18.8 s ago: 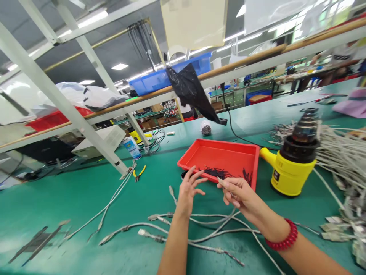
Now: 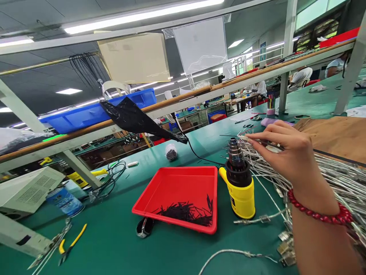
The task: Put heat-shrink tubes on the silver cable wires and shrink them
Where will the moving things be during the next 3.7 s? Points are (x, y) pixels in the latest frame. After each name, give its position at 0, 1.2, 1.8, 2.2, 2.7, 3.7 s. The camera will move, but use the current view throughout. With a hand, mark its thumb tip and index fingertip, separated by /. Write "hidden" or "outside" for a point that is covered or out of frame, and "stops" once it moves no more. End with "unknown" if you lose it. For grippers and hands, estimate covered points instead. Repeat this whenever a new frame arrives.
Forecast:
silver cable with metal connectors: (246, 138) (227, 175) (182, 210) (178, 215) (183, 215) (259, 143)
right hand: (251, 142)/(247, 139) (233, 182)/(232, 190) (190, 218)/(200, 236) (186, 224)/(196, 239) (189, 232)/(195, 243) (268, 150)/(255, 147)

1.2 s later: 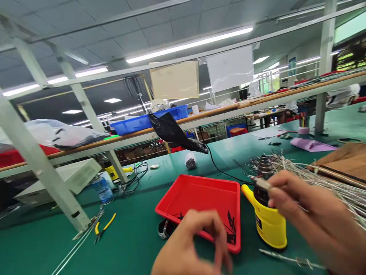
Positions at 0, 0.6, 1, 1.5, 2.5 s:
silver cable with metal connectors: (263, 184) (221, 208) (218, 211) (223, 211) (293, 160)
right hand: (270, 191)/(268, 197) (231, 214)/(237, 234) (228, 218)/(233, 235) (232, 224)/(234, 238) (303, 168)/(287, 164)

